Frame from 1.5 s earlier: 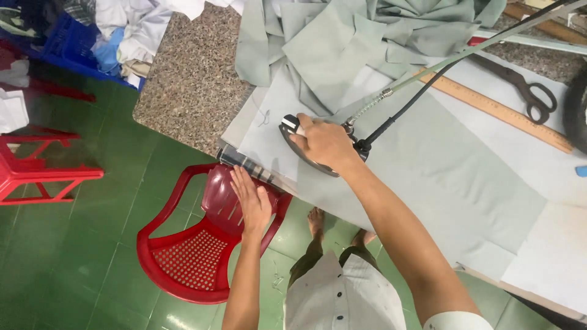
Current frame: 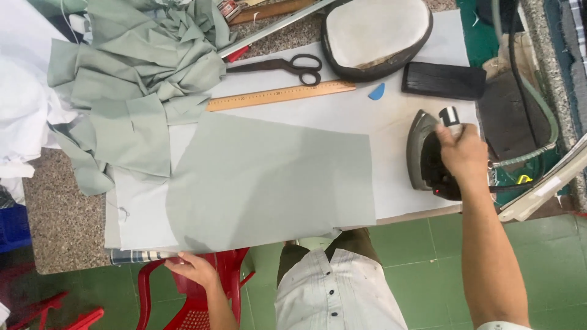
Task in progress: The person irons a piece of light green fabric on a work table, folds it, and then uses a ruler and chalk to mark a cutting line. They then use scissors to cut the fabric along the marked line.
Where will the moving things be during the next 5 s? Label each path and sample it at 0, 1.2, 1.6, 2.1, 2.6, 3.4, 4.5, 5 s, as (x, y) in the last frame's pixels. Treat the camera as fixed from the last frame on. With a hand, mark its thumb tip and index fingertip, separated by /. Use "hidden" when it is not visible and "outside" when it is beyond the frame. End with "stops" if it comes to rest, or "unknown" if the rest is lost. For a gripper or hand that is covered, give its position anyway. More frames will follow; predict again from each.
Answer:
flat light green fabric piece: (271, 182) (270, 183) (268, 163) (269, 155) (273, 168) (275, 169) (276, 174) (278, 175)
left hand: (180, 254)/(166, 264) (186, 236)/(190, 234) (183, 157)/(190, 162) (199, 214)/(197, 202) (203, 227)/(202, 219) (227, 212)/(217, 210) (221, 219)/(210, 218) (222, 210)/(211, 208)
right hand: (440, 123)/(457, 134) (332, 234)/(319, 228) (349, 148)/(349, 131) (347, 197)/(341, 188) (361, 207)/(354, 200) (327, 203)/(337, 198) (317, 205)/(328, 199) (317, 203)/(329, 200)

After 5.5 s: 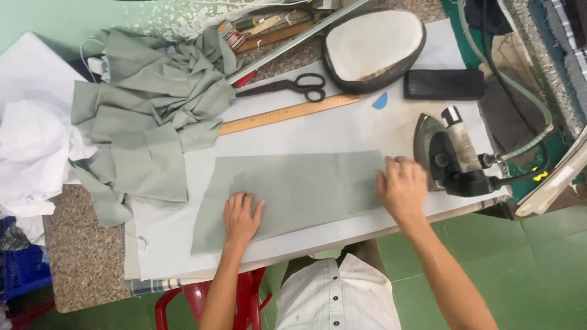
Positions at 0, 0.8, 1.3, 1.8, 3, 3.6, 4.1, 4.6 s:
steam iron: (448, 158) (446, 154) (418, 164) (329, 193) (191, 250) (299, 218) (333, 209) (333, 209)
black rectangular pressing block: (444, 85) (444, 85) (444, 85) (444, 85) (444, 85) (444, 85) (443, 85) (456, 109)
left hand: (263, 203)/(253, 198) (371, 169)/(359, 161) (327, 184)/(315, 169) (248, 185)/(238, 183) (145, 292)/(132, 287) (269, 287)/(253, 276) (460, 110)/(444, 88) (408, 227)/(425, 196)
right hand: (381, 172)/(389, 159) (446, 149)/(466, 123) (412, 159)/(417, 138) (317, 199)/(316, 174) (170, 275)/(175, 255) (282, 244)/(285, 227) (323, 236)/(320, 222) (320, 238)/(319, 220)

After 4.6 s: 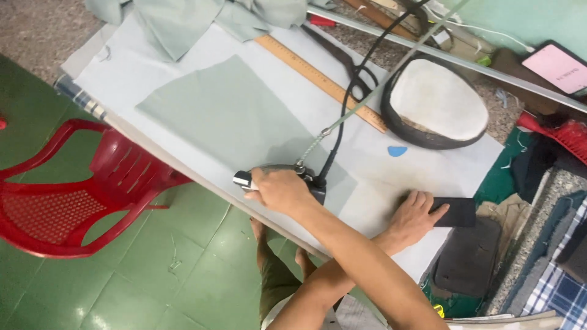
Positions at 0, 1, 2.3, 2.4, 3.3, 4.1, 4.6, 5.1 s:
steam iron: (280, 186) (325, 229) (120, 85) (141, 92) (336, 217) (406, 226) (377, 212) (165, 117)
black rectangular pressing block: (438, 212) (247, 188) (80, 108) (110, 90) (201, 93) (323, 227) (181, 119) (171, 185)
left hand: (316, 255)/(351, 248) (248, 208)/(261, 185) (69, 105)/(72, 91) (103, 102)/(91, 74) (206, 113)/(205, 88) (317, 239)/(341, 232) (187, 134)/(185, 110) (174, 193)/(167, 168)
right hand: (246, 195)/(260, 182) (297, 227)/(316, 219) (91, 77)/(118, 81) (114, 78)/(138, 86) (345, 195)/(354, 214) (390, 251)/(418, 238) (382, 195)/(395, 198) (142, 113)/(165, 105)

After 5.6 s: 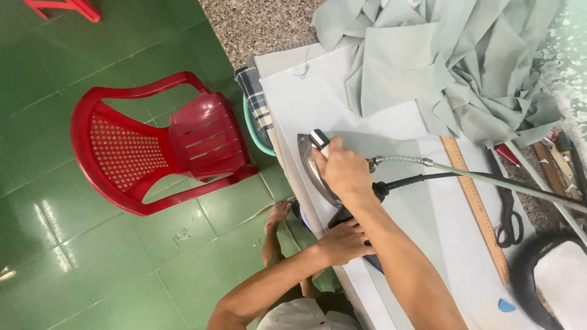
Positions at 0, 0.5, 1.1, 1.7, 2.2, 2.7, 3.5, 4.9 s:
steam iron: (332, 170) (318, 149) (355, 120) (411, 244) outside outside outside outside
flat light green fabric piece: (399, 215) (399, 215) (399, 215) (399, 215) (399, 215) (399, 215) (399, 215) (374, 234)
black rectangular pressing block: (358, 240) (362, 242) (351, 203) (369, 141) (382, 158) (433, 313) outside outside
left hand: (361, 249)/(382, 250) (354, 245)/(381, 245) (358, 208)/(378, 199) (396, 162)/(409, 142) (395, 188)/(413, 169) outside (469, 231)/(484, 221) (303, 183)/(303, 166)
right hand: (313, 153)/(333, 155) (297, 132)/(316, 133) (335, 109)/(358, 102) (432, 230)/(443, 238) outside outside outside outside

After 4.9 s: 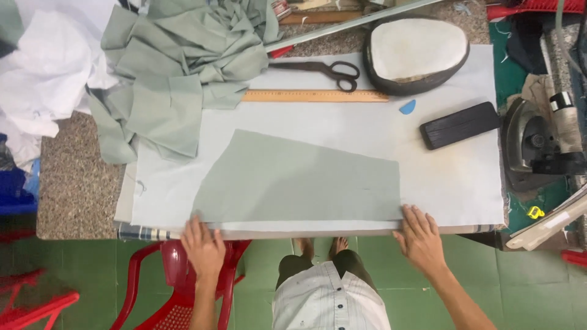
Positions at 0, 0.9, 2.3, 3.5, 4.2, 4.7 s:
light wooden ruler: (315, 95) (314, 103) (391, 163) (311, 164) (314, 159) (315, 157)
blue tailor's chalk: (407, 107) (406, 108) (433, 155) (420, 148) (403, 155) (400, 154)
left hand: (216, 228)/(205, 221) (311, 110)/(317, 99) (392, 173)/(389, 168) (308, 164)/(308, 170) (310, 160)/(309, 165) (310, 158)/(310, 164)
right hand: (393, 231)/(402, 218) (412, 116)/(409, 106) (428, 158)/(436, 162) (424, 153)/(421, 147) (409, 159)/(406, 156) (405, 159)/(402, 156)

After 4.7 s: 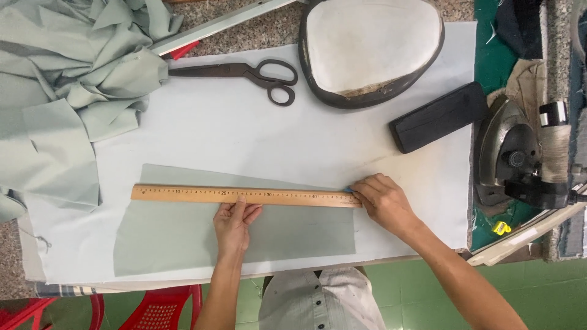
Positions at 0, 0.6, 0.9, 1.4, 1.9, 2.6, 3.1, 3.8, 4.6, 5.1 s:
light wooden ruler: (248, 195) (240, 191) (237, 190) (227, 186) (220, 185) (207, 183) (208, 184) (189, 181) (183, 181) (182, 177)
blue tailor's chalk: (349, 189) (339, 189) (333, 188) (317, 187) (291, 184) (280, 184) (246, 178) (241, 178) (208, 174) (165, 166)
left hand: (242, 196)/(244, 200) (234, 192)/(236, 196) (231, 190)/(233, 195) (220, 184)/(223, 187) (214, 182)/(217, 185) (197, 181)/(201, 183) (196, 182)/(201, 183) (176, 179)/(183, 179) (170, 179)/(178, 178) (176, 177)/(186, 176)
right hand: (355, 193)/(352, 190) (345, 193)/(343, 192) (339, 192)/(336, 191) (326, 189)/(322, 188) (296, 187)/(294, 185) (286, 185)/(283, 184) (254, 181)/(250, 180) (248, 180)/(245, 180) (217, 176)/(214, 175) (173, 169)/(173, 168)

